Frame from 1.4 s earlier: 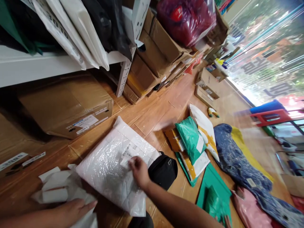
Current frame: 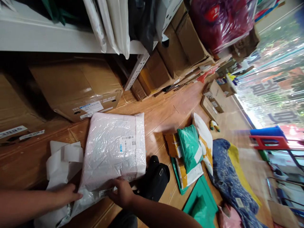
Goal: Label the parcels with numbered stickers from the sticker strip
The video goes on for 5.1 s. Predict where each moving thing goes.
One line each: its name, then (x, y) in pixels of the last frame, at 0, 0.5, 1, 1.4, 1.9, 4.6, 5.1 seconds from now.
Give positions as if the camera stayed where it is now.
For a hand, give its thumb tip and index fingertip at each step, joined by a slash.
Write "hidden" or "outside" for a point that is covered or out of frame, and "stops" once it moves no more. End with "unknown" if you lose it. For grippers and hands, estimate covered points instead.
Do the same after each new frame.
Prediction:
number sticker 3007: (110, 189) (110, 188) (109, 187) (117, 184) (117, 184) outside outside
right hand: (109, 195)/(106, 191) (107, 185)/(105, 184) (112, 184)/(112, 182) (116, 186)/(116, 181) (115, 183)/(115, 183) (58, 137)/(72, 109) (1, 108)/(17, 101)

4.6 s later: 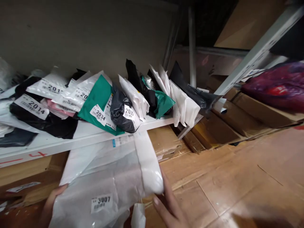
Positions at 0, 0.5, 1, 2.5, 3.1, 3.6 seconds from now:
strip of numbered stickers: (137, 217) (137, 217) (124, 220) hidden hidden hidden
white bubble mailer: (109, 177) (96, 168) (95, 174) hidden hidden hidden
number sticker 3007: (102, 203) (95, 175) (94, 180) hidden hidden hidden
right hand: (156, 189)/(158, 164) (132, 158)/(134, 153) (138, 160)/(141, 151) unknown

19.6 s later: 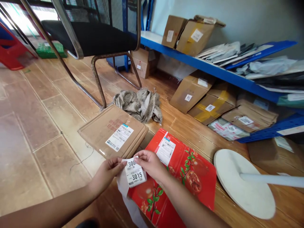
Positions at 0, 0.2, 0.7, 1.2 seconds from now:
strip of numbered stickers: (132, 175) (131, 175) (118, 213) (108, 177)
number sticker 3003: (133, 164) (133, 163) (139, 158) (143, 147)
left hand: (129, 161)/(127, 166) (129, 160)/(126, 166) (112, 215)/(105, 210) (108, 142)/(108, 135)
right hand: (131, 160)/(134, 157) (133, 161)/(136, 159) (141, 159)/(143, 158) (147, 149)/(147, 148)

